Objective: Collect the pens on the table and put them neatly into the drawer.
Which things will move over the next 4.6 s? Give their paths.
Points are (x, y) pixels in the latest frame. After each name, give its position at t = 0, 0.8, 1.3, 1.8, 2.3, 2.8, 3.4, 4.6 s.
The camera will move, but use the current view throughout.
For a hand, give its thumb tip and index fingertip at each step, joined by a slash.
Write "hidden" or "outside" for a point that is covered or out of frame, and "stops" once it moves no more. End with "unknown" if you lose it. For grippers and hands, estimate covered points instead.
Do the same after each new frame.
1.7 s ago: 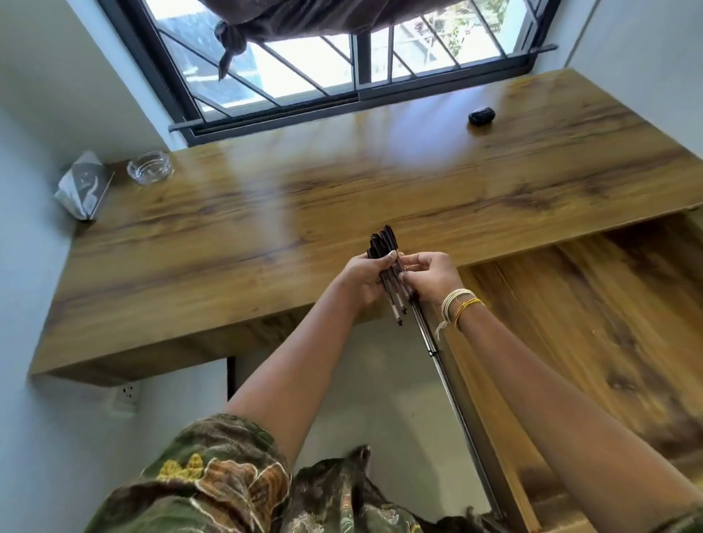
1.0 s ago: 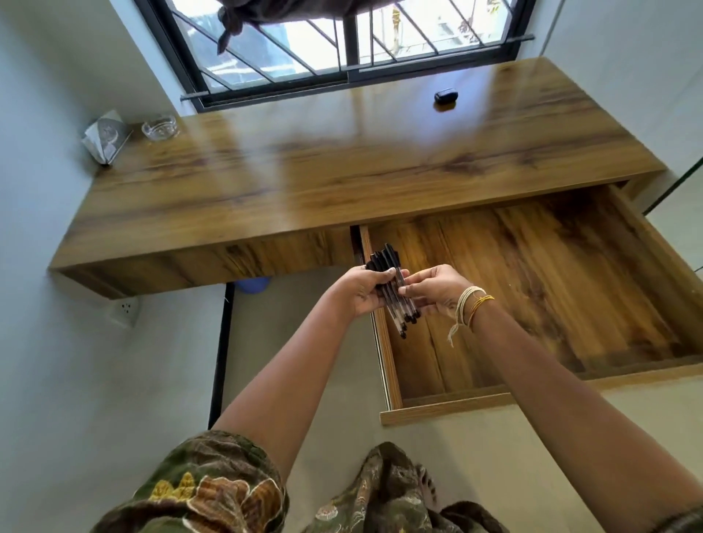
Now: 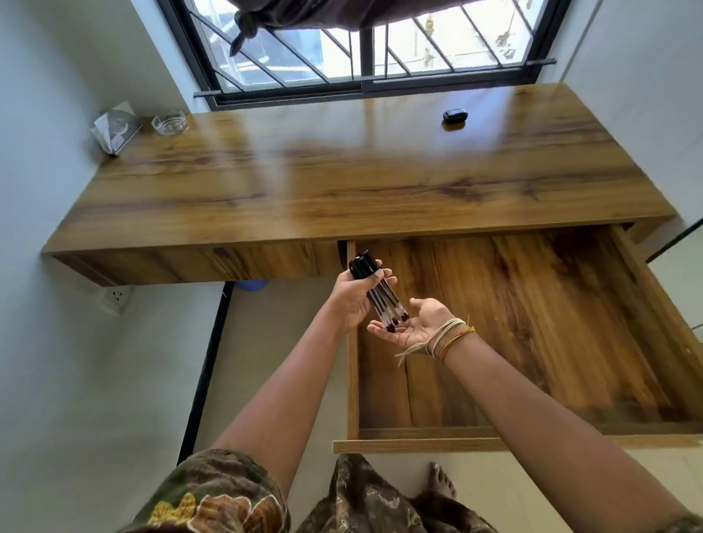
bunch of black-capped pens: (379, 291) (392, 300) (397, 317) (395, 326) (391, 328) (395, 331) stops
left hand: (382, 278)/(383, 269) (400, 285)/(400, 277) (405, 301)/(407, 295) (398, 306)/(395, 306) (382, 326)/(374, 325) (378, 326)/(377, 325) (373, 327)/(375, 328) (283, 285)/(283, 274)
right hand: (407, 299)/(382, 323) (416, 310)/(398, 322) (401, 335)/(392, 336) (395, 341)/(387, 342) (389, 341)/(383, 346) (404, 340)/(408, 350) (408, 336)/(416, 332) (325, 271)/(320, 272)

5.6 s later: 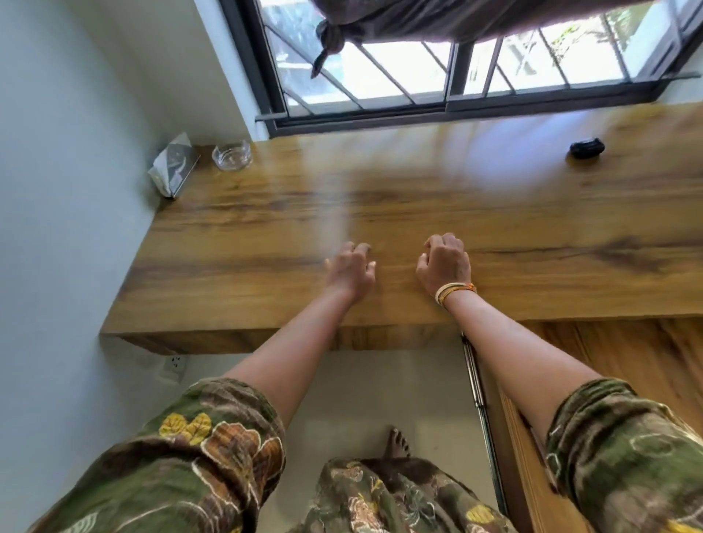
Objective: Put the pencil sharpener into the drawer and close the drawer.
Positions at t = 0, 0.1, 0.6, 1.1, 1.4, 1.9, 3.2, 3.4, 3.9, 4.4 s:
black pencil sharpener: (585, 148) (585, 148) (585, 148) (585, 148) (585, 148) hidden (459, 276) (458, 329) (545, 446) outside
left hand: (372, 263)/(367, 248) (374, 252)/(367, 238) (415, 211)/(405, 194) (484, 196)/(469, 163) (484, 201)/(471, 161) (484, 202)/(472, 161) (418, 333)/(410, 294) (408, 383)/(399, 334) (460, 499)/(438, 450) outside
right hand: (428, 256)/(431, 250) (431, 246)/(437, 235) (463, 204)/(473, 194) (524, 159)/(538, 154) (543, 148)/(567, 141) (553, 156)/(558, 146) (446, 280)/(458, 265) (447, 331)/(467, 316) (544, 441)/(565, 433) outside/(614, 524)

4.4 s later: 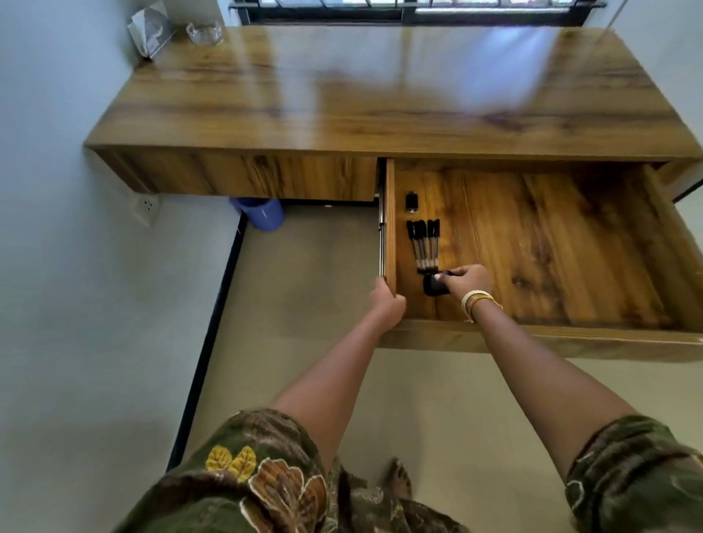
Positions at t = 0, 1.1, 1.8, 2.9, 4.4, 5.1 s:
wooden drawer: (533, 258) (533, 258) (532, 265) (512, 214) (502, 203) (496, 200)
left hand: (400, 296)/(385, 282) (399, 302)/(380, 291) (453, 353)/(453, 355) (455, 226)/(441, 243) (469, 178)/(479, 134) (471, 154)/(480, 128)
right hand: (436, 274)/(447, 278) (449, 288)/(459, 290) (496, 352)/(491, 360) (528, 228)/(525, 242) (485, 169)/(506, 144) (481, 159)/(502, 131)

